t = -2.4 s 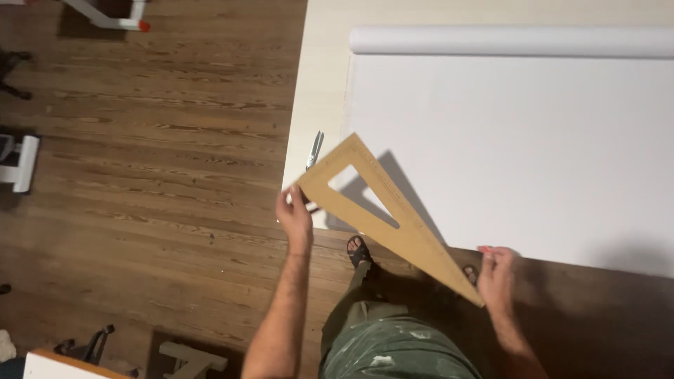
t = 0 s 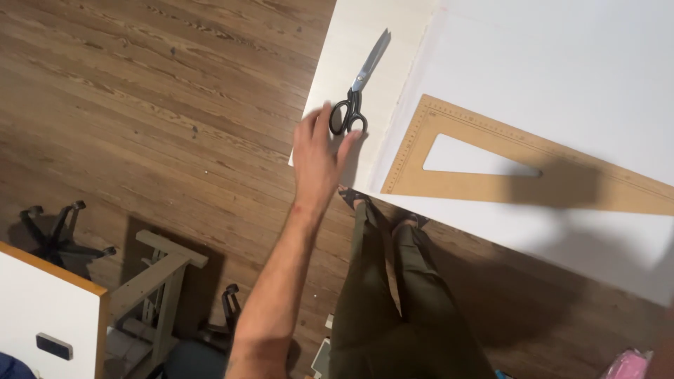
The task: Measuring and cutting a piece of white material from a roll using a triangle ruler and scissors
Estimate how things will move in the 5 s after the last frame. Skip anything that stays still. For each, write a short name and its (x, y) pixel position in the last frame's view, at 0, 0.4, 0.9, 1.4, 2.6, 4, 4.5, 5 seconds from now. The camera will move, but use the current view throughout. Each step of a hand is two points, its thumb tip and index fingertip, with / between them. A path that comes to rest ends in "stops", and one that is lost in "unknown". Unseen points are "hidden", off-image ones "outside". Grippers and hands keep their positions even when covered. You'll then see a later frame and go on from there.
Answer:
black-handled scissors: (356, 91) (336, 107) (348, 206) (353, 253) (346, 225) (352, 213) (353, 204) (355, 199)
left hand: (362, 138)/(331, 112) (347, 145)/(314, 127) (326, 249)/(333, 229) (339, 199)/(326, 197) (346, 188)/(325, 184) stops
right hand: (604, 164)/(613, 148) (408, 261)/(411, 243) (322, 247)/(336, 232) (331, 267)/(325, 288) (324, 233)/(325, 263) (330, 221)/(330, 253) (330, 206)/(328, 240) (331, 205)/(330, 237)

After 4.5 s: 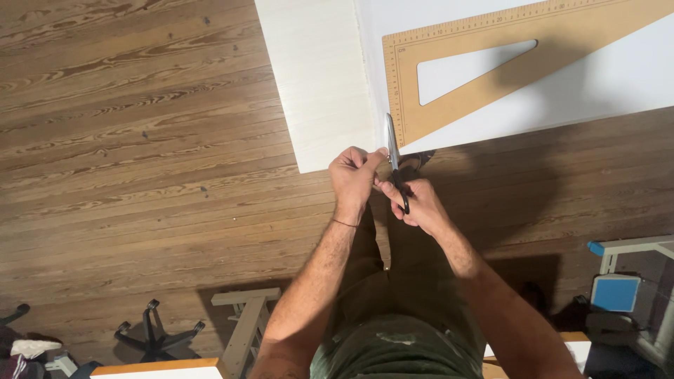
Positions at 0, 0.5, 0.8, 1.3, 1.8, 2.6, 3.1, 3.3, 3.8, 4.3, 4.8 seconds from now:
black-handled scissors: (395, 164) (393, 159) (393, 159) (391, 147) (388, 139) (385, 117) (383, 95) (380, 86) (373, 59) (370, 36) (366, 15)
narrow strip of white fabric: hidden hidden hidden hidden hidden hidden hidden hidden (375, 112) (377, 110) (375, 92)
right hand: (378, 178)/(393, 207) (377, 177)/(392, 203) (376, 174)/(393, 201) (372, 164)/(388, 191) (373, 156)/(388, 184) (368, 134)/(388, 164) (364, 113)/(385, 146) (362, 107)/(383, 139) (354, 80)/(376, 115) (350, 60)/(374, 97) (347, 38)/(369, 76)

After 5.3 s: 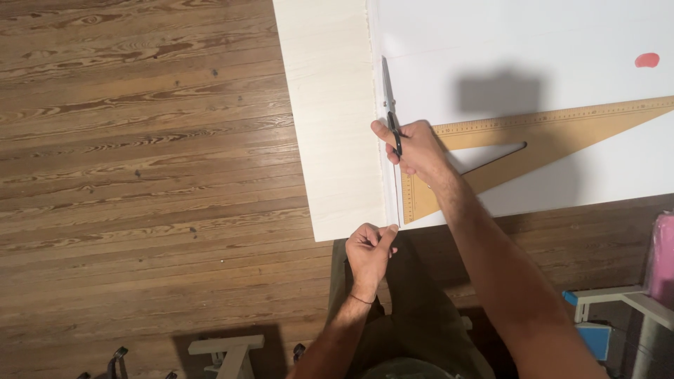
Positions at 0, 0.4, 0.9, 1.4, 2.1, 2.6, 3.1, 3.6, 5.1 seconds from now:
black-handled scissors: (390, 107) (410, 235) (442, 264) (404, 217) (406, 181) (398, 171) (409, 200) (497, 217) (407, 166)
narrow strip of white fabric: (383, 158) (339, 125) (343, 121) stops
left hand: (395, 228)/(376, 246) (310, 206)/(299, 226) (373, 240)/(367, 243) (324, 179)/(296, 173) (335, 159)/(296, 151) (339, 154)/(296, 149) (338, 155)/(292, 149) (418, 235)/(396, 220) (411, 211)/(411, 215)
right hand: (373, 123)/(387, 154) (405, 258)/(418, 280) (433, 281)/(436, 304) (398, 231)/(401, 257) (396, 195)/(406, 226) (391, 185)/(392, 216) (405, 217)/(413, 244) (493, 241)/(478, 256) (398, 181)/(405, 214)

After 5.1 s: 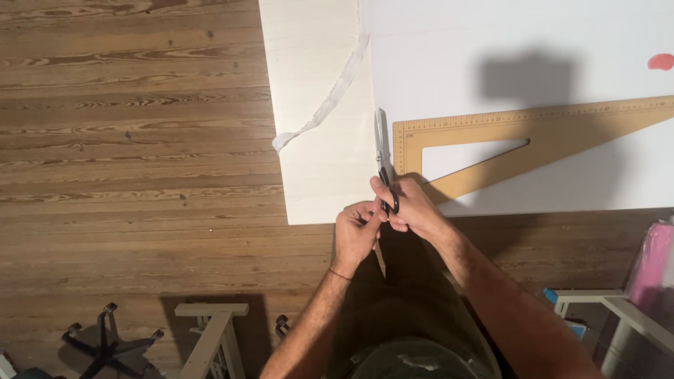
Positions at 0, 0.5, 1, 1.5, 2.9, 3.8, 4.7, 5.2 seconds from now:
black-handled scissors: (381, 163) (383, 161) (382, 160) (381, 164) (382, 168) (379, 151) (377, 149) (378, 141)
left hand: (384, 209)/(385, 212) (383, 207)/(386, 210) (384, 203)/(387, 212) (386, 207)/(387, 211) (373, 118)/(363, 121) (367, 107)/(350, 111) stops
right hand: (370, 178)/(376, 212) (370, 177)/(379, 209) (369, 178)/(380, 208) (371, 181)/(376, 212) (374, 184)/(379, 217) (369, 167)/(376, 202) (365, 164)/(374, 198) (366, 159)/(376, 194)

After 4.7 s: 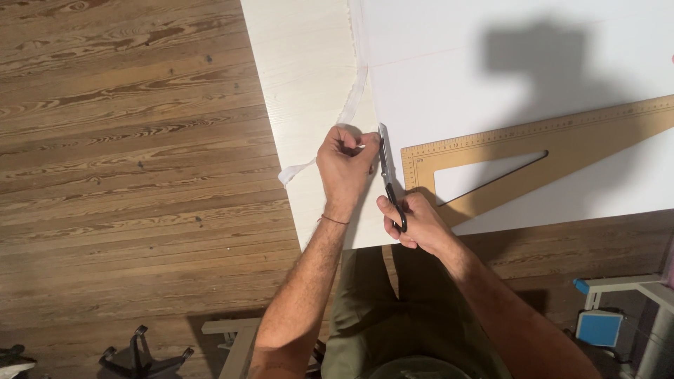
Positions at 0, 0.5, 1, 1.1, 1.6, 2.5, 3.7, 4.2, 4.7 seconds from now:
black-handled scissors: (386, 179) (387, 172) (387, 171) (386, 170) (385, 170) (384, 168) (384, 155) (383, 147) (383, 138)
left hand: (375, 138)/(355, 147) (377, 138)/(356, 148) (381, 133)/(360, 144) (379, 132)/(361, 144) (374, 130)/(357, 140) (377, 126)/(355, 133) (366, 128)/(350, 133) (367, 132)/(350, 138) (369, 135)/(350, 142)
right hand: (376, 197)/(388, 230) (376, 192)/(390, 225) (372, 189)/(386, 222) (372, 189)/(386, 221) (373, 190)/(388, 221) (376, 186)/(385, 220) (371, 173)/(384, 208) (368, 166)/(382, 201) (367, 160)/(382, 195)

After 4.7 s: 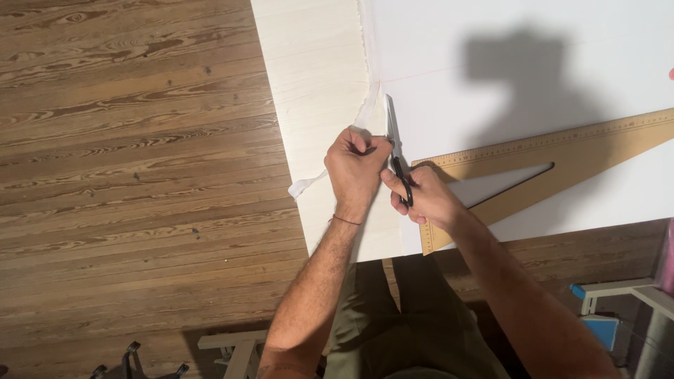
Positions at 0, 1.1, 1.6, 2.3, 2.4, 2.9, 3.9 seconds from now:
wooden triangle ruler: (562, 163) (562, 163) (562, 163) (562, 163) (562, 163) (559, 144) (550, 129)
black-handled scissors: (396, 151) (394, 144) (397, 158) (545, 228) (544, 247) (515, 199) (509, 179)
left hand: (383, 147)/(364, 154) (376, 146)/(355, 158) (371, 141)/(354, 155) (379, 180)/(372, 186) (404, 199)/(382, 180) (413, 196)/(383, 171) (408, 188)/(377, 163)
right hand: (381, 172)/(395, 206) (380, 160)/(394, 197) (384, 179)/(404, 214) (521, 248)/(524, 239) (520, 244)/(523, 237) (485, 219)/(495, 210) (472, 200)/(477, 188)

